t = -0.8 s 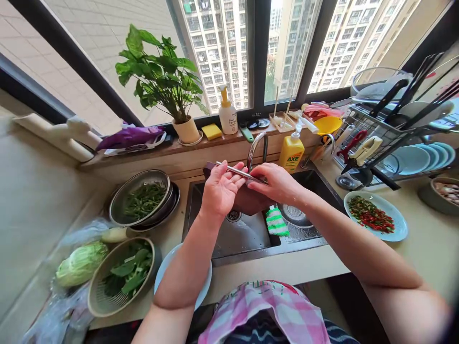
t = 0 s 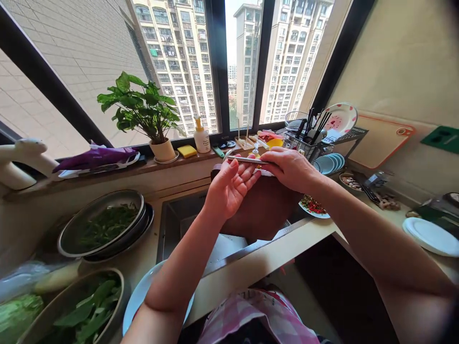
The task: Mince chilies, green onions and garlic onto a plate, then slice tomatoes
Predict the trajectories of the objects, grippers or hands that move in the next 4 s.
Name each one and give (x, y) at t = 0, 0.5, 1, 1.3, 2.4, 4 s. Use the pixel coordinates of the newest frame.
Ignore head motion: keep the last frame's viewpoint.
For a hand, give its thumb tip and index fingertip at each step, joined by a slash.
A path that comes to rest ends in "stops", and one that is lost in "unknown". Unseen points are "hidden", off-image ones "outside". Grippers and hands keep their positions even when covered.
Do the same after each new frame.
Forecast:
dark red wooden cutting board: (258, 204) (258, 193) (250, 187) (248, 186) (251, 188) (437, 294)
left hand: (237, 156)/(241, 154) (236, 184)/(238, 174) (226, 252)/(229, 250) (227, 248)/(229, 248) (224, 258)/(226, 257) (352, 275)/(342, 259)
right hand: (261, 164)/(258, 164) (256, 169)/(255, 169) (253, 162)/(253, 162) (252, 161)/(252, 160) (254, 160)/(255, 159) outside

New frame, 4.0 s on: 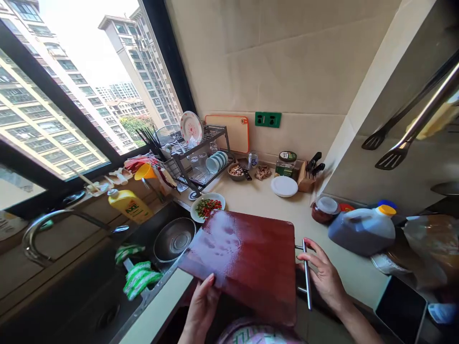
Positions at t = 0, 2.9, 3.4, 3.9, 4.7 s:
dark red wooden cutting board: (244, 260) (268, 218) stops
black-handled cleaver: (243, 169) (243, 169) (243, 169) (243, 169) (256, 171)
left hand: (213, 278)/(208, 265) (239, 171)/(240, 173) (240, 172)/(239, 173) (234, 160)/(233, 161) (252, 208)/(254, 206)
right hand: (302, 263)/(297, 261) (291, 292)/(288, 293) (288, 270)/(286, 271) unknown

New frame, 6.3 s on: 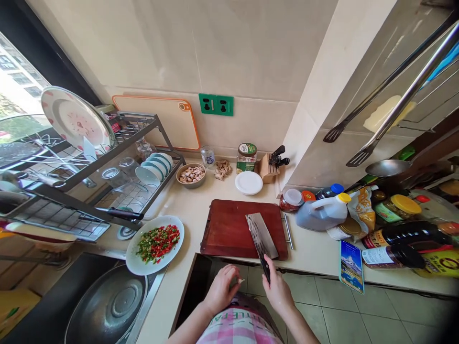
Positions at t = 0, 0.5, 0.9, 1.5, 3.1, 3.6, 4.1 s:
black-handled cleaver: (262, 240) (263, 239) (267, 239) (286, 253) hidden (280, 259) (283, 252)
garlic clove: (240, 280) (244, 276) (243, 278) hidden (246, 236) stops
left hand: (238, 283)/(241, 281) (239, 279)/(239, 278) (238, 280)/(238, 280) (240, 241)/(241, 241) (197, 174)/(198, 174) (225, 183)/(225, 186) (261, 216)/(262, 217)
right hand: (269, 274)/(267, 255) (271, 279)/(267, 258) (270, 280)/(268, 259) (288, 295)/(290, 274) unknown

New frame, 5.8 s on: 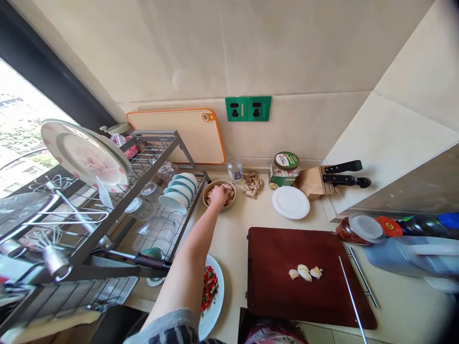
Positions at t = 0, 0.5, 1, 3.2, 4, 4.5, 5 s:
black-handled cleaver: hidden hidden (369, 317) hidden (336, 267) (336, 263) (336, 263)
garlic clove: hidden hidden hidden hidden (343, 286) (331, 331) outside
left hand: (226, 190)/(225, 190) (229, 186)/(229, 186) (322, 253)/(319, 251) (309, 262)/(313, 260) (355, 295)/(342, 280) (361, 336)/(344, 307) outside

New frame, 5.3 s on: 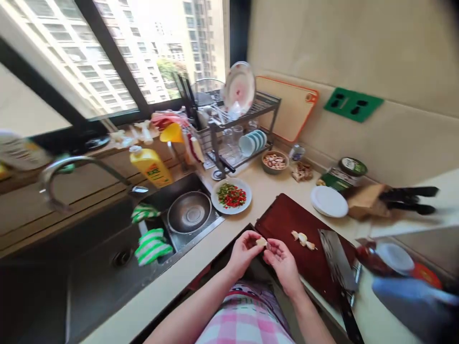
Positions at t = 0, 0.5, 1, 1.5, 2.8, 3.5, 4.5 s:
garlic clove: (303, 239) (303, 239) (303, 239) (306, 237) (316, 246) (311, 262) (311, 262)
garlic clove: (311, 246) (311, 246) (311, 246) (311, 246) (311, 246) hidden (322, 254)
garlic clove: (262, 243) (301, 251) (312, 262) hidden (297, 229) stops
left hand: (264, 244)/(260, 238) (301, 249)/(296, 246) (310, 260)/(306, 253) (303, 237)/(305, 235) (317, 244)/(310, 238) (315, 247)/(316, 245) (327, 253)/(323, 251)
right hand: (266, 246)/(266, 241) (303, 254)/(298, 254) (322, 256)/(317, 258) (336, 265)/(326, 266) (323, 247)/(316, 249) (343, 255)/(339, 256) (325, 251)/(323, 255)

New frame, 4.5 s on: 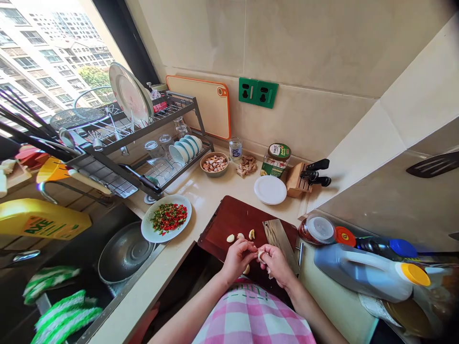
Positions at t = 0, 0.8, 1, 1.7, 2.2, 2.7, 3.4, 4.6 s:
garlic clove: (240, 236) (240, 236) (240, 236) (240, 236) (241, 235) (243, 234) (252, 246) (250, 251)
garlic clove: (258, 254) (252, 251) (253, 251) (251, 247) (247, 248) (242, 249) hidden hidden
left hand: (258, 254)/(257, 252) (249, 245)/(248, 242) (253, 249)/(251, 245) (250, 246)/(249, 242) (250, 246)/(251, 243) (247, 234)/(245, 231) (252, 240)/(251, 242) (255, 253)/(255, 246)
right hand: (258, 251)/(257, 256) (257, 246)/(254, 250) (255, 248)/(254, 251) (255, 245)/(255, 248) (267, 244)/(267, 247) (260, 244)/(259, 244) (255, 249)/(249, 250) (254, 250)/(252, 249)

